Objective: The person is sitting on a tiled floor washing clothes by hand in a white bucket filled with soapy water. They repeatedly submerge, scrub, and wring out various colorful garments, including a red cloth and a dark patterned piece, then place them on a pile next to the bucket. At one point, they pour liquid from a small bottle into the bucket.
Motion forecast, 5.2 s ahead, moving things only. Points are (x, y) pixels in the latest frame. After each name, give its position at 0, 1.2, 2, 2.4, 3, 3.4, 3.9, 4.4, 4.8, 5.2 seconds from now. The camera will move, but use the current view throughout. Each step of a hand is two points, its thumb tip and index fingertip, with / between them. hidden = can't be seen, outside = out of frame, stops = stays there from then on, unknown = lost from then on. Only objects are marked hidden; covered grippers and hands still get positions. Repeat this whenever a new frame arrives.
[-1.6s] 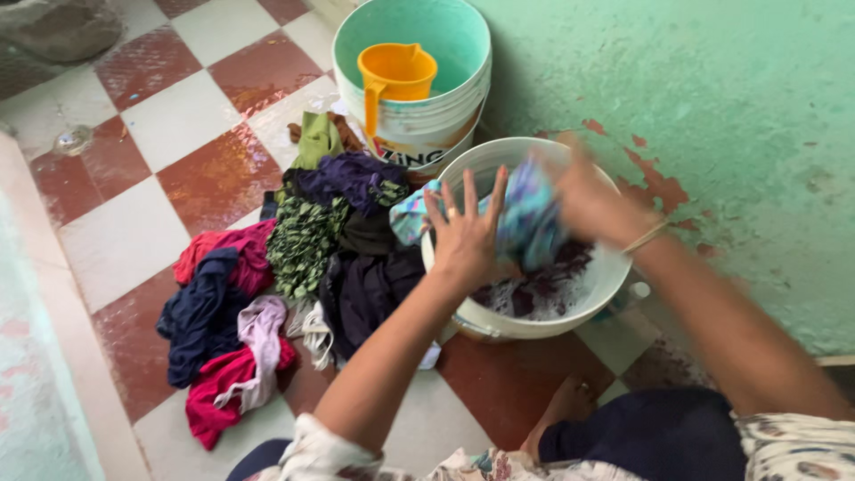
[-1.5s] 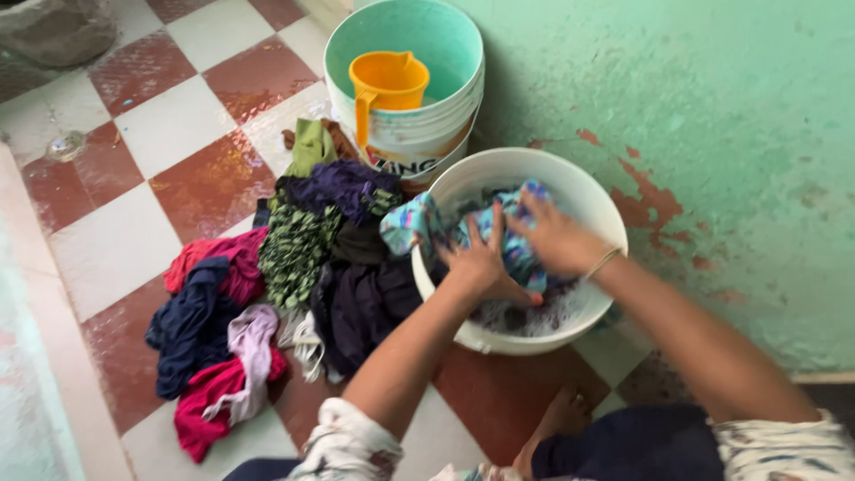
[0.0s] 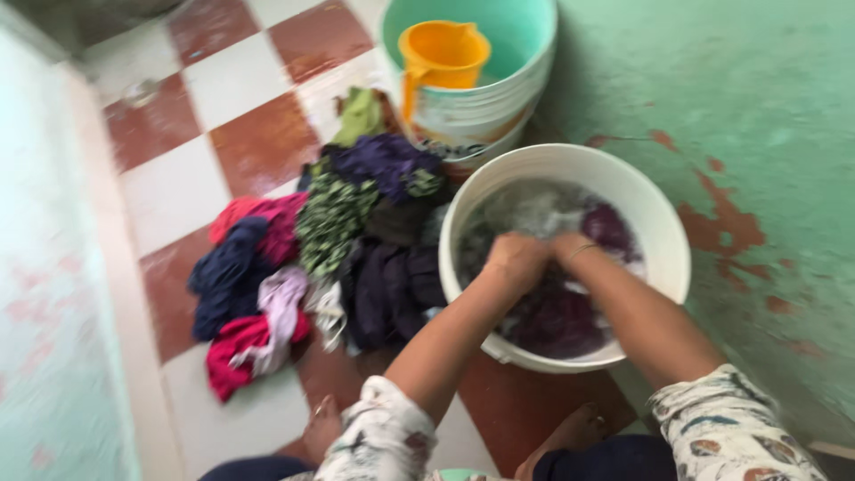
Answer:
crimson and pale lilac clothes bunch: (256, 337) (255, 334) (395, 142) (588, 249) (548, 275) (544, 266) (536, 249) hidden hidden hidden
navy blue garment: (227, 277) (230, 269) (250, 300) stops
left hand: (540, 269)/(537, 264) (241, 274)/(228, 274) (366, 161)/(389, 130) (576, 232)/(551, 170) (554, 297)/(542, 251) (550, 244)/(550, 236) (504, 233)/(519, 206) (503, 235)/(517, 209) (474, 220)/(478, 190) (290, 237)/(286, 234)
right hand: (557, 267)/(543, 252) (300, 316)/(287, 305) unknown

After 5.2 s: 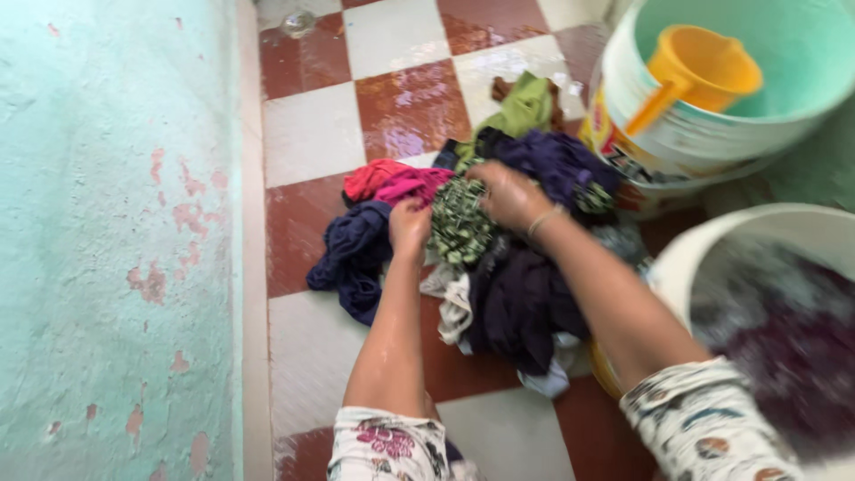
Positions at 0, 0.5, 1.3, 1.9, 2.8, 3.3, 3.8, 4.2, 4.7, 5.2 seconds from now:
navy blue garment: (355, 254) (353, 259) (335, 239) (346, 255) (346, 213) (368, 193) (589, 116) (740, 286) (683, 270) (680, 255)
magenta garment: (415, 186) (415, 186) (423, 269) (422, 284) (477, 217) (452, 186) outside outside (729, 363) (720, 377)
coral red garment: (371, 178) (371, 178) (371, 178) (371, 178) (431, 172) (432, 133) (624, 271) outside outside outside
black garment: hidden (328, 143) (328, 143) (328, 143) (391, 217) (394, 183) outside outside hidden hidden
left hand: (433, 210)/(427, 205) (403, 230)/(403, 218) (324, 202)/(301, 193) (337, 226)/(328, 219) (321, 205)/(308, 204) (339, 137)/(348, 151) (813, 85)/(835, 71) (827, 395)/(845, 349) (717, 406)/(702, 350) (756, 332)/(775, 288)
right hand: (486, 197)/(470, 174) (418, 206)/(394, 175) (434, 250)/(436, 230) (427, 258)/(428, 243) (428, 258)/(407, 254) (454, 151)/(450, 140) outside outside (767, 374)/(728, 314) (630, 303)/(620, 280)

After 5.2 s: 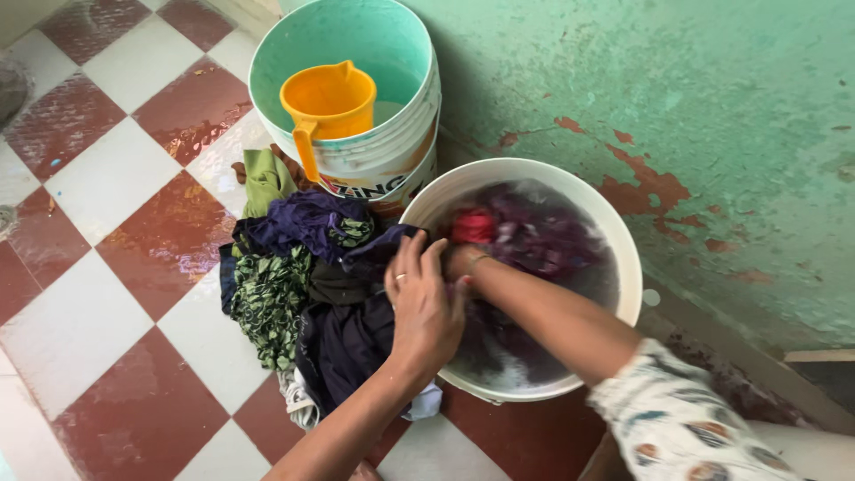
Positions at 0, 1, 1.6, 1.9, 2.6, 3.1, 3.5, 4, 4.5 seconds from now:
navy blue garment: (394, 247) (454, 258) hidden hidden hidden hidden hidden hidden hidden
magenta garment: (498, 330) (526, 347) stops
dark maroon patterned garment: (541, 238) (541, 238) (541, 238) (489, 260) (560, 207) (499, 246) (495, 177) (555, 138) (485, 179)
left hand: (462, 280)/(444, 240) (441, 292)/(444, 248) (432, 277)/(424, 233) (438, 277)/(428, 230) (539, 324)/(447, 219) (442, 176)/(460, 170) (443, 147)/(462, 134) (516, 218)/(503, 191) (425, 160)/(460, 143)
right hand: (437, 280)/(420, 266) (531, 311)/(498, 300) (447, 313)/(440, 309) (503, 271)/(481, 222) (561, 144)/(580, 107) (560, 277)/(555, 185) (549, 206)/(535, 160) (644, 82)/(614, 73) (562, 163)/(508, 164)

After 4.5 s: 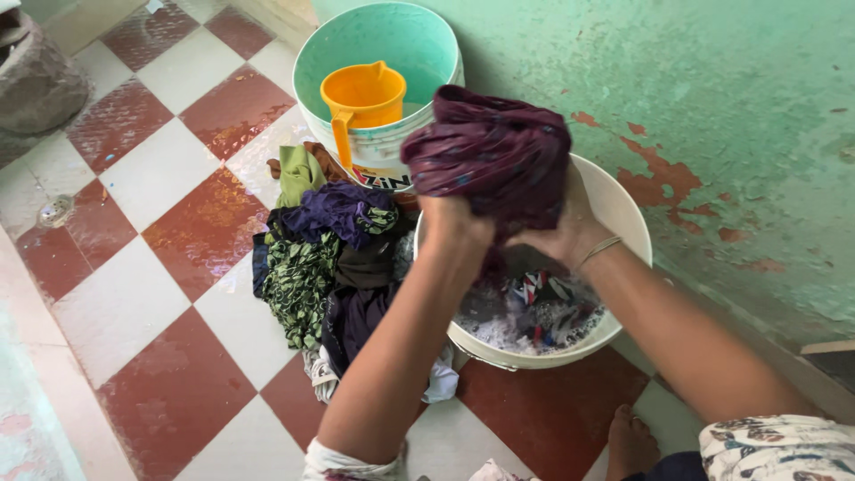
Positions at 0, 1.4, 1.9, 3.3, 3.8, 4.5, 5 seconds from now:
dark maroon patterned garment: (490, 160) (332, 241) stops
clear bottle of blue detergent: hidden hidden (631, 291) (513, 192) (422, 190) (427, 192) (434, 188)
small white bottle cap: hidden hidden hidden (582, 154) (600, 156) (581, 179) (589, 172)
left hand: (438, 138)/(469, 125) (430, 150)/(419, 131) (543, 309)/(565, 266) (522, 216)/(526, 157) (454, 202)/(466, 156) (451, 177)/(473, 158) (457, 180)/(479, 157)
right hand: (557, 147)/(511, 148) (550, 235)/(524, 212) (648, 284)/(647, 254) (567, 159)/(553, 141) (575, 155)/(569, 155) (556, 192)/(546, 188) (560, 188)/(542, 164)

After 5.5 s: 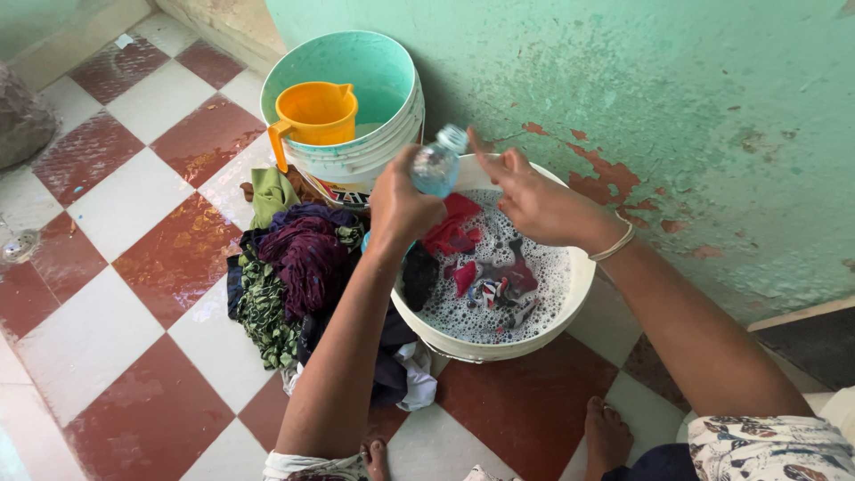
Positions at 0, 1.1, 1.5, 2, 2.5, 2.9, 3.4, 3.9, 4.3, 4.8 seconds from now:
magenta garment: (462, 278) (462, 278) (462, 278) (462, 278) (462, 278) (462, 278) (462, 278) (465, 297) (456, 270) (453, 210)
coral red garment: (454, 224) (454, 224) (454, 224) (454, 224) (454, 224) (425, 235) (438, 138) (477, 238) (426, 225) (430, 126)
clear bottle of blue detergent: (421, 180) (459, 210) (553, 155) (606, 274) (596, 288) stops
small white bottle cap: hidden (517, 164) (608, 100) (606, 240) (606, 285) stops
left hand: (435, 206)/(425, 150) (475, 223)/(468, 156) (518, 229)/(483, 130) (395, 256)/(394, 231) (392, 257)/(393, 223) (390, 246)/(393, 225) (396, 230)/(404, 217) (395, 234)/(403, 211) (407, 211)/(409, 192) (417, 169)/(462, 168)
right hand: (500, 207)/(466, 144) (508, 156)/(523, 163) (575, 96)/(591, 104) (618, 273)/(621, 256) (576, 193)/(580, 187) (441, 240)/(428, 213) (465, 74)/(461, 76) (444, 291)/(433, 255) (445, 237)/(442, 220) (440, 154)/(440, 111)

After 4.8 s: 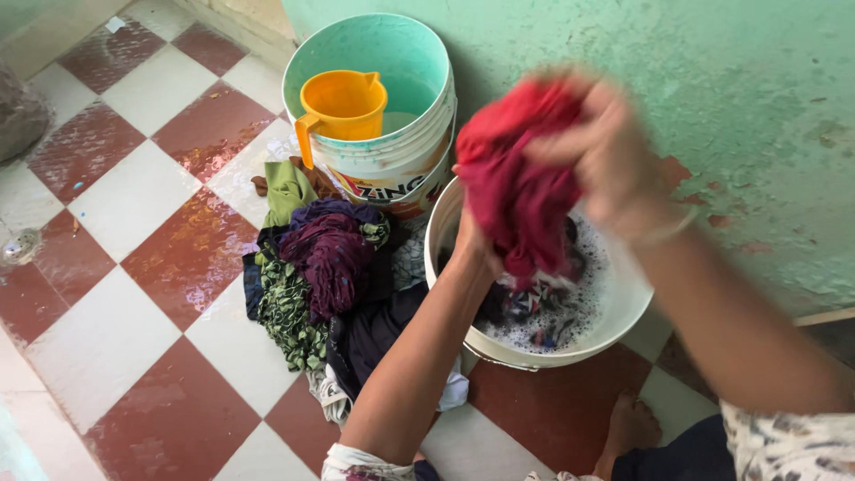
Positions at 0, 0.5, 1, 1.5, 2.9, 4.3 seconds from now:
magenta garment: (521, 207) (500, 238) (511, 254) hidden hidden hidden
coral red garment: (518, 118) (506, 167) (518, 212) hidden (508, 260) (508, 260)
black garment: (466, 284) (466, 284) (466, 284) (466, 284) (546, 130) (506, 231)
left hand: (476, 163)/(522, 160) (479, 168)/(505, 168) (506, 200)/(506, 181) (472, 218)/(489, 198) (480, 193)/(479, 198) (477, 213)/(487, 201)
right hand: (527, 149)/(529, 100) (494, 201)/(515, 189) (532, 247)/(515, 193) (489, 244)/(484, 236) (605, 82)/(629, 10) (507, 257)/(514, 238)

